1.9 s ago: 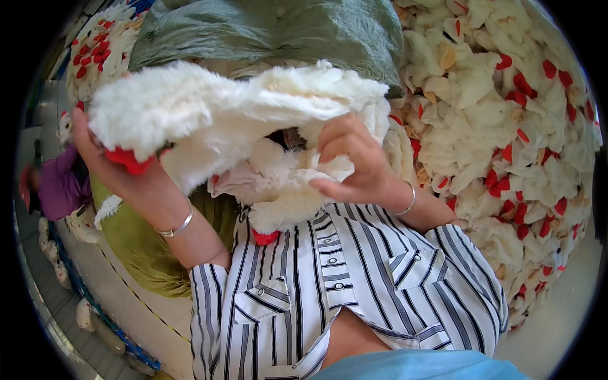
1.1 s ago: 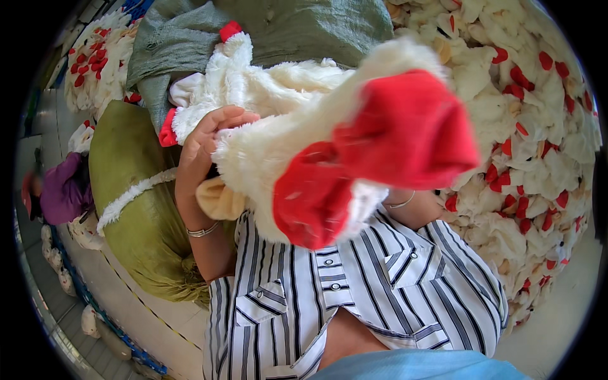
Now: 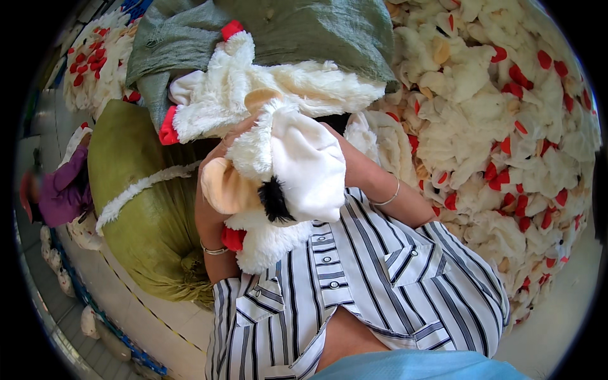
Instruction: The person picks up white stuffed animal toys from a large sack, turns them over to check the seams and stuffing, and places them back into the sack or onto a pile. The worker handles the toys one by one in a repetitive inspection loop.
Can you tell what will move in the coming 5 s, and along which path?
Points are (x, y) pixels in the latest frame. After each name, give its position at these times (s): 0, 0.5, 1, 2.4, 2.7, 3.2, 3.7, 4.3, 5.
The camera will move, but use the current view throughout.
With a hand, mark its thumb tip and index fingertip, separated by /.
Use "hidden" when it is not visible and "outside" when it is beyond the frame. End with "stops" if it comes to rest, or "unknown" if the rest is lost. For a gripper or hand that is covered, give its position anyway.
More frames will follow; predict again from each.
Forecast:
white plush lamb skin with red paws: (280, 180) (282, 190) (264, 180) (257, 159) (261, 167) (259, 164) (261, 197) (252, 157) (265, 153)
left hand: (245, 174)/(237, 151) (232, 176)/(237, 157) (136, 180)/(151, 163) (243, 101)/(251, 106) (234, 91)/(254, 102) (222, 98)/(234, 103) (210, 112)/(222, 105) (189, 122)/(206, 105) (210, 125)/(220, 106)
right hand: (291, 177)/(282, 151) (304, 122)/(285, 80) (343, 91)/(328, 68) (293, 68)/(297, 42) (256, 130)/(259, 105) (267, 118)/(270, 107) (233, 176)/(248, 148) (285, 100)/(293, 120) (284, 111)/(270, 107)

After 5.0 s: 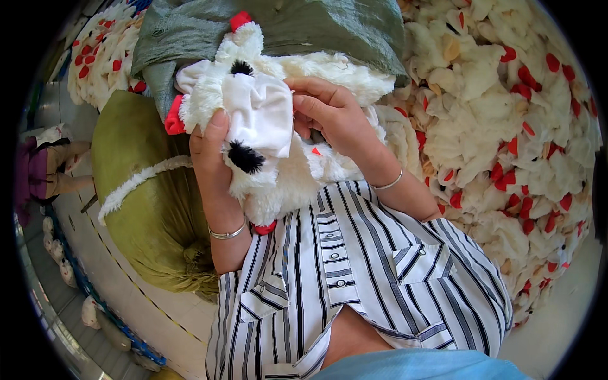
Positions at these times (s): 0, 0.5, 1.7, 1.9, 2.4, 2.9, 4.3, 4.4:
white plush lamb skin with red paws: (274, 142) (301, 107) (305, 103) (312, 107) (311, 112) (303, 105) (302, 119) (303, 122)
left hand: (218, 112)/(228, 93) (196, 65)/(191, 55) (290, 79)/(292, 67) (303, 73)/(310, 59) (309, 79)/(306, 54) (260, 69)/(256, 53) (275, 95)/(268, 72) (283, 101)/(275, 71)
right hand: (295, 100)/(280, 96) (461, 54)/(416, 60) (342, 65)/(341, 46) (341, 69)/(339, 46) (348, 60)/(329, 46) (337, 47)/(325, 42) (332, 87)/(339, 46) (330, 93)/(331, 56)

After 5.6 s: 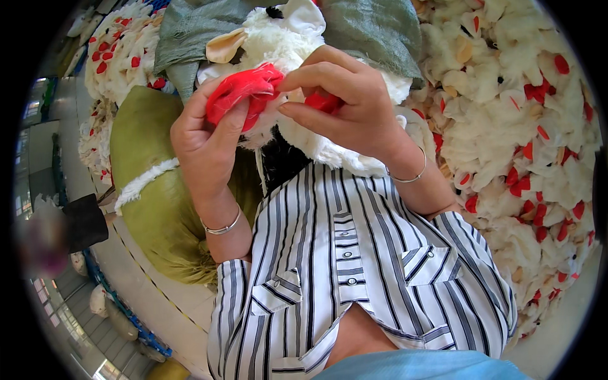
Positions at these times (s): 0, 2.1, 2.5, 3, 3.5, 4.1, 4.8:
white plush lamb skin with red paws: (290, 109) (260, 70) (264, 72) (270, 67) (263, 86) (302, 71) hidden
white plush lamb skin with red paws: (389, 87) (389, 87) (389, 87) (389, 87) (389, 87) (389, 87) (284, 104)
left hand: (245, 100)/(237, 79) (92, 18)/outside (216, 104)/(218, 98) (220, 113)/(225, 105) (198, 131)/(212, 136) (293, 237)/(303, 218) (282, 160)/(295, 158)

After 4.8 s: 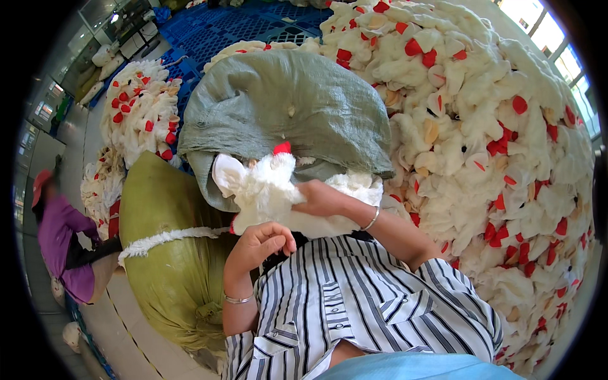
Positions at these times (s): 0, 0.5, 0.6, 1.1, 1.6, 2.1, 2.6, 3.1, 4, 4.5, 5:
white plush lamb skin with red paws: (285, 198) (307, 220) (303, 215) (293, 214) (266, 238) (299, 247) (301, 246) (325, 231) (291, 232) (278, 232) (285, 219)
left hand: (283, 240)/(292, 239) (253, 208)/(261, 192) (260, 213)/(272, 204) (250, 238)/(265, 234) (246, 204)/(241, 184) (277, 228)/(277, 215) (249, 204)/(251, 201) (311, 235)/(311, 202) (238, 213)/(234, 204) (203, 209)/(200, 202) (250, 208)/(243, 183)
right hand: (296, 206)/(294, 194) (299, 244)/(295, 221) (299, 211)/(285, 198) (311, 174)/(299, 168) (295, 224)/(288, 227) (294, 203)/(277, 179) (314, 162)/(318, 163) (344, 138)/(342, 139) (358, 120)/(364, 124) (334, 107)/(332, 99) (295, 118)/(294, 120)

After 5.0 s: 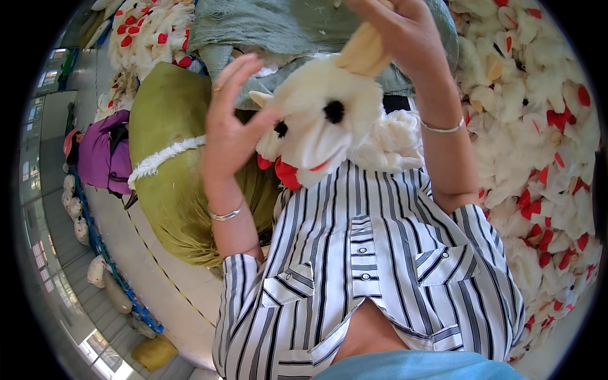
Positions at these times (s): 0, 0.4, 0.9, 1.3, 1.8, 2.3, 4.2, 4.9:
white plush lamb skin with red paws: (328, 123) (314, 131) (305, 115) (312, 119) (311, 104) (313, 44) (329, 53) (324, 53)
left hand: (277, 107)/(269, 75) (302, 74)/(303, 70) (290, 62)/(297, 47) (295, 62)/(302, 46) (290, 46)/(301, 39) outside (118, 87)/(119, 63) unknown
right hand: outside (317, 85)/(323, 80) (319, 116)/(324, 96) (321, 111)/(327, 92) (356, 97)/(355, 121) (346, 14)/outside (526, 39)/(507, 8) unknown

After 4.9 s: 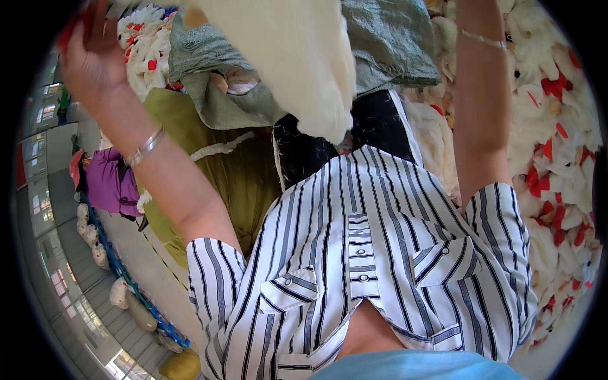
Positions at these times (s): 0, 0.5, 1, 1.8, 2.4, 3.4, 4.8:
white plush lamb skin with red paws: (299, 57) (297, 47) (291, 59) (284, 69) (533, 48) hidden hidden
large grey-green woven sack: (366, 47) (366, 47) (366, 47) (366, 47) (366, 47) (314, 75) (281, 74)
bunch of white plush skins: hidden hidden hidden hidden hidden (320, 33) (295, 1)

